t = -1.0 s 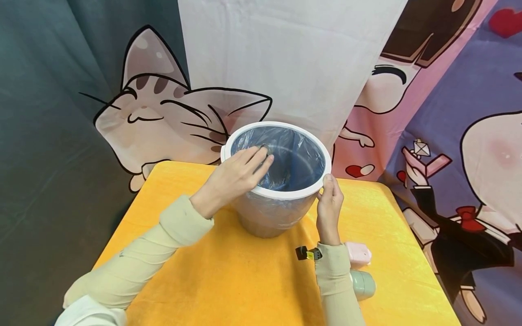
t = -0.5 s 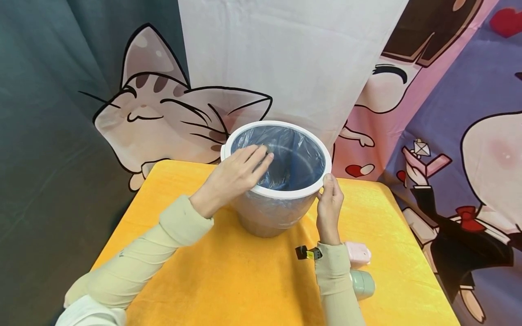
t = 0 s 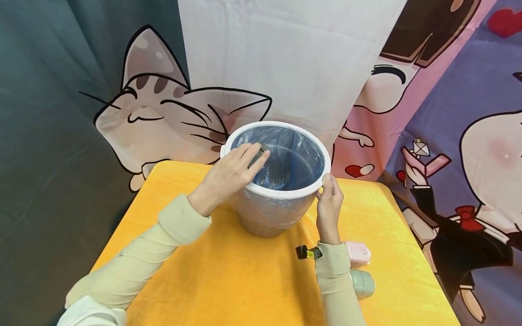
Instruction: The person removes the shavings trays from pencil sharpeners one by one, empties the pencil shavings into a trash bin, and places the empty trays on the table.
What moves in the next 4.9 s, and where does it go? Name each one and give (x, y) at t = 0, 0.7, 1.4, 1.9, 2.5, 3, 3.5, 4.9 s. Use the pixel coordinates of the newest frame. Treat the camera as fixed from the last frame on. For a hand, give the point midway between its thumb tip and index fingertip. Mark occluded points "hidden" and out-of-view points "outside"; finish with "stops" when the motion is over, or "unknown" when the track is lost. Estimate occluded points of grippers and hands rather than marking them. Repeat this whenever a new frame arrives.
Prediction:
larger smoky transparent shavings tray: (260, 155) (257, 156) (255, 156) (255, 156) (256, 157) (255, 157) (248, 156) (210, 170)
left hand: (258, 155) (256, 157) (252, 157) (252, 157) (252, 155) (247, 155) (239, 155) (199, 171)

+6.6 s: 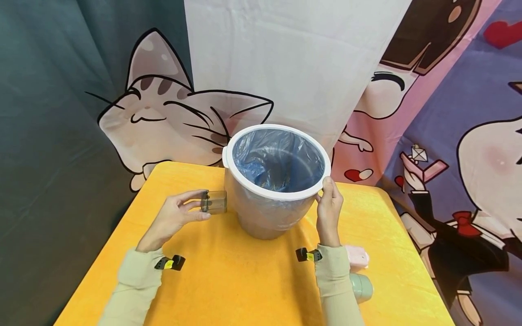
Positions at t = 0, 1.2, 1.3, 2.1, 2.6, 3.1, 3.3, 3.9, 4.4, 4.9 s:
larger smoky transparent shavings tray: (214, 202) (221, 230) (223, 232) (240, 250) (256, 255) (270, 261) (274, 265) (285, 271) (295, 277) (299, 285)
left hand: (205, 204) (214, 232) (216, 233) (233, 251) (250, 257) (264, 263) (268, 267) (281, 275) (289, 282) (295, 288)

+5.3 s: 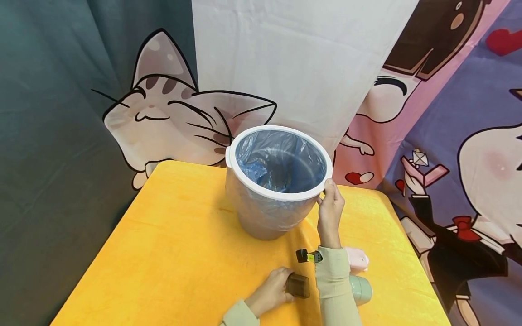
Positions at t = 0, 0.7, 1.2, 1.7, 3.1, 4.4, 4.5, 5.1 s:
pink pencil sharpener: (355, 260) (355, 260) (355, 260) (355, 260) (355, 260) (348, 257) (346, 256) (330, 253)
left hand: (295, 290) (291, 291) (291, 291) (294, 289) (308, 253) (317, 257) stops
right hand: (325, 178) (325, 178) (326, 178) (327, 178) (355, 238) (348, 251) (347, 250) (328, 247)

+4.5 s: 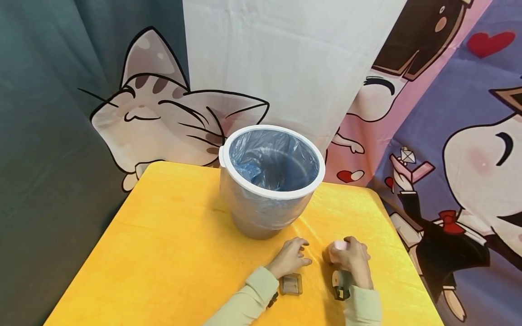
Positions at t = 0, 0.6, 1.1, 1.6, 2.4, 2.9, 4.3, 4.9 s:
pink pencil sharpener: (340, 252) (326, 250) (323, 252) (323, 251) (323, 253) (334, 252) (341, 255) (341, 255)
smaller transparent shavings tray: hidden (312, 252) (311, 252) (311, 252) (309, 255) (308, 257) (300, 256) (292, 253)
left hand: (312, 254) (314, 254) (315, 258) (313, 256) (311, 261) (306, 261) (297, 259) (289, 257)
right hand: (340, 246) (322, 244) (320, 246) (319, 244) (317, 246) (332, 246) (338, 248) (338, 243)

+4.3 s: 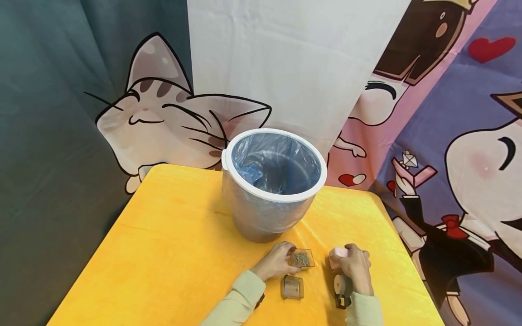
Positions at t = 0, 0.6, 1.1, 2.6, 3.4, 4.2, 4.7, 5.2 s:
pink pencil sharpener: (343, 258) (342, 258) (354, 267) stops
smaller transparent shavings tray: (302, 259) (293, 256) (288, 256) (271, 251) (264, 254) (251, 255) (248, 255) (246, 254)
left hand: (299, 262) (291, 260) (285, 258) (267, 254) (259, 255) (247, 257) (244, 257) (240, 257)
right hand: (340, 252) (340, 247) (338, 233) (328, 192) (319, 187) (318, 183) stops

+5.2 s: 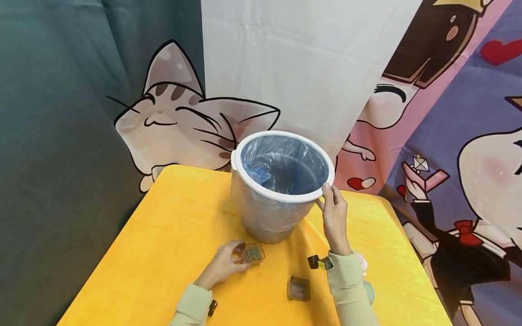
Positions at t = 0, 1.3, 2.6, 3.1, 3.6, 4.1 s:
smaller transparent shavings tray: (253, 254) (247, 251) (230, 242) (228, 237) (226, 232) (224, 228)
left hand: (247, 255) (241, 254) (224, 246) (221, 240) (219, 235) (216, 230)

